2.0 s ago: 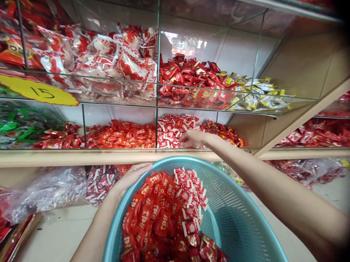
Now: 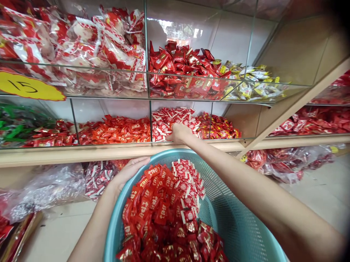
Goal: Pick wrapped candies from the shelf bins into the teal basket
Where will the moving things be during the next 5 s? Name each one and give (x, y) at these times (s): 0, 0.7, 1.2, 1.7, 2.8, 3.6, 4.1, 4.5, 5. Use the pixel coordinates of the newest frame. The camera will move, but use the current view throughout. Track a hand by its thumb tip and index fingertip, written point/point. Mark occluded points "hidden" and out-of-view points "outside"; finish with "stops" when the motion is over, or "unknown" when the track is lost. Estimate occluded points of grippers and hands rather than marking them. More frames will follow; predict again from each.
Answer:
red-and-white wrapped candy: (169, 135) (184, 167) (180, 169) hidden hidden hidden hidden hidden hidden
red-and-white wrapped candy: hidden hidden hidden hidden hidden (192, 121) (190, 133) (175, 163) hidden
right hand: (166, 140)/(172, 133) (188, 174)/(194, 175) (178, 177)/(186, 174) (169, 127)/(176, 129) (113, 152)/(121, 142) (189, 130)/(192, 128) (190, 139)/(191, 135) (179, 165)/(177, 163) (173, 159)/(172, 154)

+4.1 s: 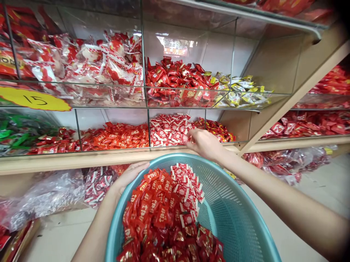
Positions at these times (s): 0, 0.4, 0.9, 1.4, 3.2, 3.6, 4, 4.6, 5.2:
teal plastic basket: (191, 217) (192, 218) (191, 214) (191, 217) (189, 228) (189, 225) (189, 217) (189, 221) (190, 224)
red-and-white wrapped candy: (186, 138) (173, 167) hidden hidden hidden hidden hidden hidden hidden
red-and-white wrapped candy: hidden hidden hidden (175, 132) (194, 199) (191, 197) hidden hidden hidden
red-and-white wrapped candy: hidden hidden hidden hidden hidden hidden hidden (183, 135) (195, 159)
right hand: (186, 143)/(187, 140) (177, 168)/(175, 167) (171, 163)/(170, 158) (180, 138)/(174, 136) (197, 209)/(196, 200) (194, 203)/(197, 197) (189, 143)/(187, 144) (180, 141)/(181, 139) (195, 164)/(193, 154)

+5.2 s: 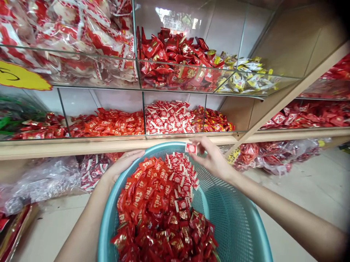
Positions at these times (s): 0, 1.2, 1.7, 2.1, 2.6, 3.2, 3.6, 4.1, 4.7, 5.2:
teal plastic basket: (183, 210) (184, 204) (183, 206) (184, 205) (185, 204) (184, 204) (183, 204) (182, 195) (185, 196) (178, 206)
red-and-white wrapped candy: hidden (178, 119) (179, 119) (192, 174) (150, 235) (178, 160) (172, 157) hidden hidden hidden
red-and-white wrapped candy: hidden hidden hidden hidden hidden hidden hidden hidden (167, 123) (192, 153)
right hand: (191, 153)/(189, 143) (179, 125)/(177, 122) (179, 123)/(180, 121) (195, 175)/(195, 174) (154, 258)/(161, 231) (178, 163)/(177, 157) (175, 159)/(171, 159) (167, 142)/(166, 144) (166, 128)/(167, 125) (192, 157)/(194, 156)

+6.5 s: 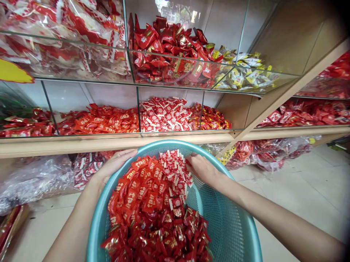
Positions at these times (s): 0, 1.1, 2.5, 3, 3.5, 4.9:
red-and-white wrapped candy: hidden (181, 118) (191, 180) (187, 177) (186, 176) hidden
right hand: (189, 164)/(189, 165) (186, 127)/(182, 126) (191, 180)/(195, 177) (189, 177)/(192, 173) (187, 173)/(192, 173) (196, 170)/(193, 171)

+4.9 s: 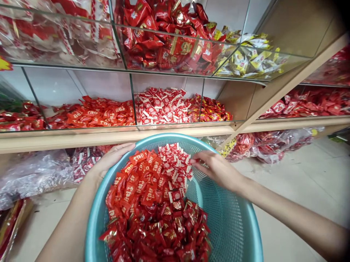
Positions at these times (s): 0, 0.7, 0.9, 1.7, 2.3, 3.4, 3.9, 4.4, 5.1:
teal plastic basket: (173, 205) (172, 206) (172, 206) (173, 196) (174, 192) (171, 193) (173, 195) stops
red-and-white wrapped candy: hidden hidden hidden hidden (167, 110) (186, 111) (187, 162) (184, 162) (183, 161)
right hand: (194, 164)/(192, 164) (187, 167)/(188, 172) (186, 169)/(188, 173) (180, 154)/(186, 156) (172, 118)/(167, 116) (185, 118)/(182, 109) (190, 166)/(188, 165) (188, 165)/(186, 164) (187, 163)/(185, 165)

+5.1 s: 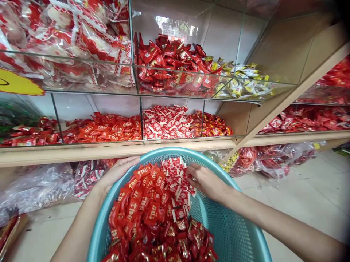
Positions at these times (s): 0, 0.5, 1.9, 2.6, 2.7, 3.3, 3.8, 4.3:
teal plastic basket: (178, 213) (179, 209) (179, 215) (179, 213) (178, 212) (179, 210) (179, 216) (179, 225)
red-and-white wrapped candy: hidden hidden hidden hidden hidden (179, 126) (184, 152) (192, 190)
right hand: (192, 178)/(189, 180) (187, 174)/(189, 174) (189, 175)/(185, 173) (185, 177)/(183, 181) (184, 175)/(183, 178) (185, 132)/(178, 133) (187, 156)/(182, 151) (195, 194)/(192, 193)

